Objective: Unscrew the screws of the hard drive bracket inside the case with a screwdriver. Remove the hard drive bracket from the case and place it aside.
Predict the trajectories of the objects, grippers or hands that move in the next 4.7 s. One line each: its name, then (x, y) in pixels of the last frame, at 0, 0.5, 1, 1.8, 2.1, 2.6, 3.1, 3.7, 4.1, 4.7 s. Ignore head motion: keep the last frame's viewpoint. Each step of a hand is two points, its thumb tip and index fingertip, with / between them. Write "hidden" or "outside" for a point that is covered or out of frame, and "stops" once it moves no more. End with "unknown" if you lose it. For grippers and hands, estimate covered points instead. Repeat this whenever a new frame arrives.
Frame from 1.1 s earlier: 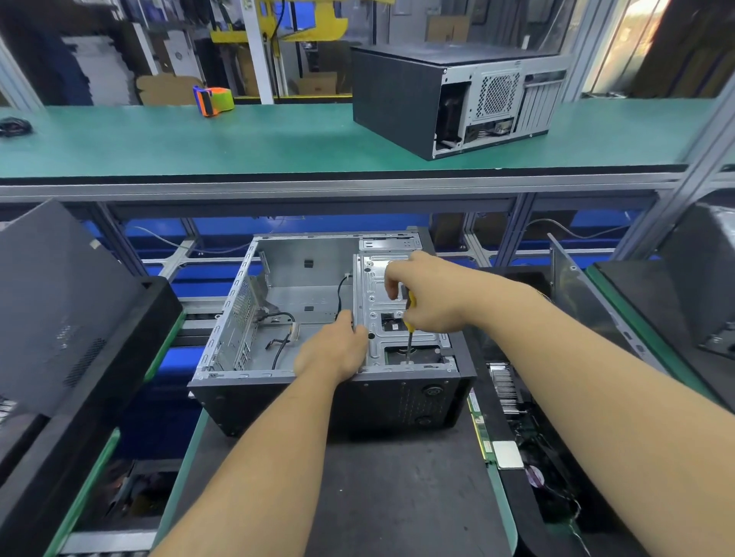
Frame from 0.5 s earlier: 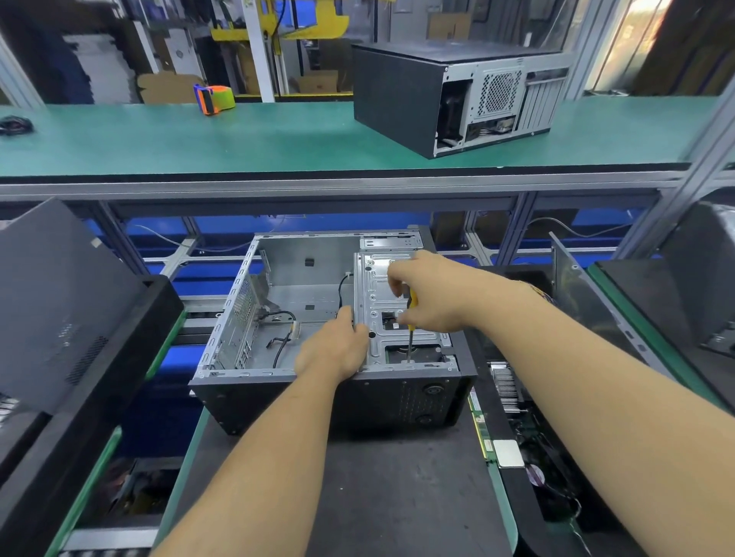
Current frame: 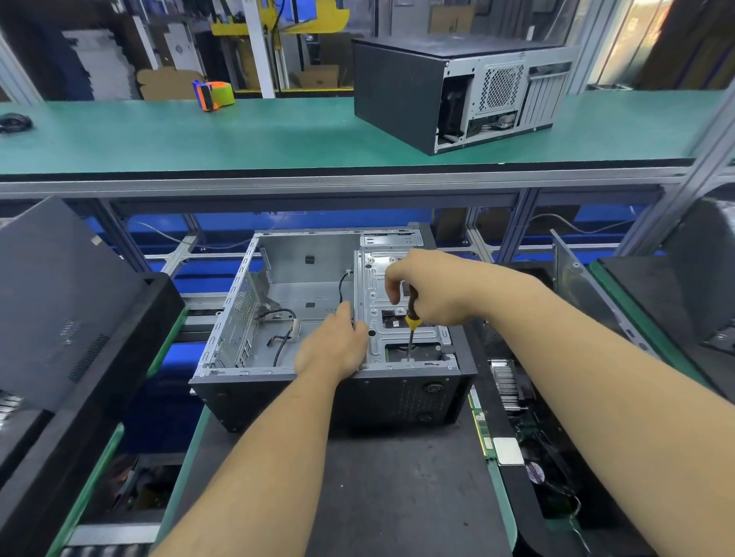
yellow and black screwdriver: (412, 315) (406, 302) (417, 294) (405, 274) (389, 272) (408, 268) (488, 389) (471, 431) stops
left hand: (353, 319)/(350, 314) (355, 319)/(350, 312) (355, 319)/(350, 309) (392, 337)/(378, 317) (385, 331)/(375, 326) (377, 327)/(370, 328) (377, 323)/(372, 323) (375, 324)/(367, 323) (470, 302)/(450, 313) (432, 297)/(430, 301)
right hand: (420, 305)/(397, 302) (395, 292)/(386, 269) (409, 286)/(404, 257) (404, 258)/(409, 228) (390, 256)/(396, 227) (410, 250)/(427, 221) (479, 361)/(479, 352) (475, 391)/(471, 392) (519, 308)/(497, 312) (524, 364)/(532, 385)

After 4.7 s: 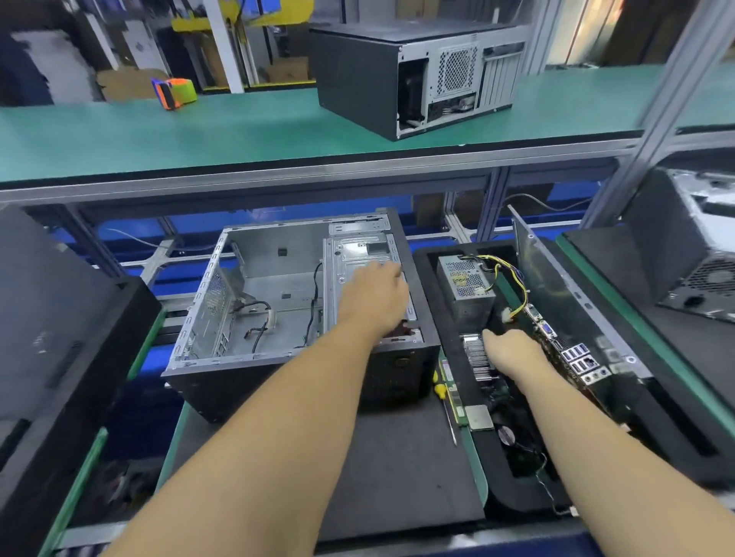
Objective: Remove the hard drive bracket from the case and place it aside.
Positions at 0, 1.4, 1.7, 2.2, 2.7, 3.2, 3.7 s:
hard drive with green circuit board: hidden (284, 315) (341, 234) (449, 277) (464, 300) (476, 268) (504, 277)
yellow and black power supply cables: (512, 276) (512, 276) (512, 276) (512, 276) (502, 264) (508, 261) (510, 266)
left hand: (396, 277)/(396, 281) (240, 282)/(242, 288) (290, 241)/(306, 247) (437, 279)/(427, 274) (454, 307)/(443, 302) (464, 282)/(464, 284) (462, 293)/(470, 289)
right hand: (489, 335)/(499, 354) (393, 287)/(406, 285) (420, 259)/(403, 287) (463, 283)/(456, 282) (492, 271)/(489, 276) (490, 276)/(484, 275) (486, 295)/(478, 294)

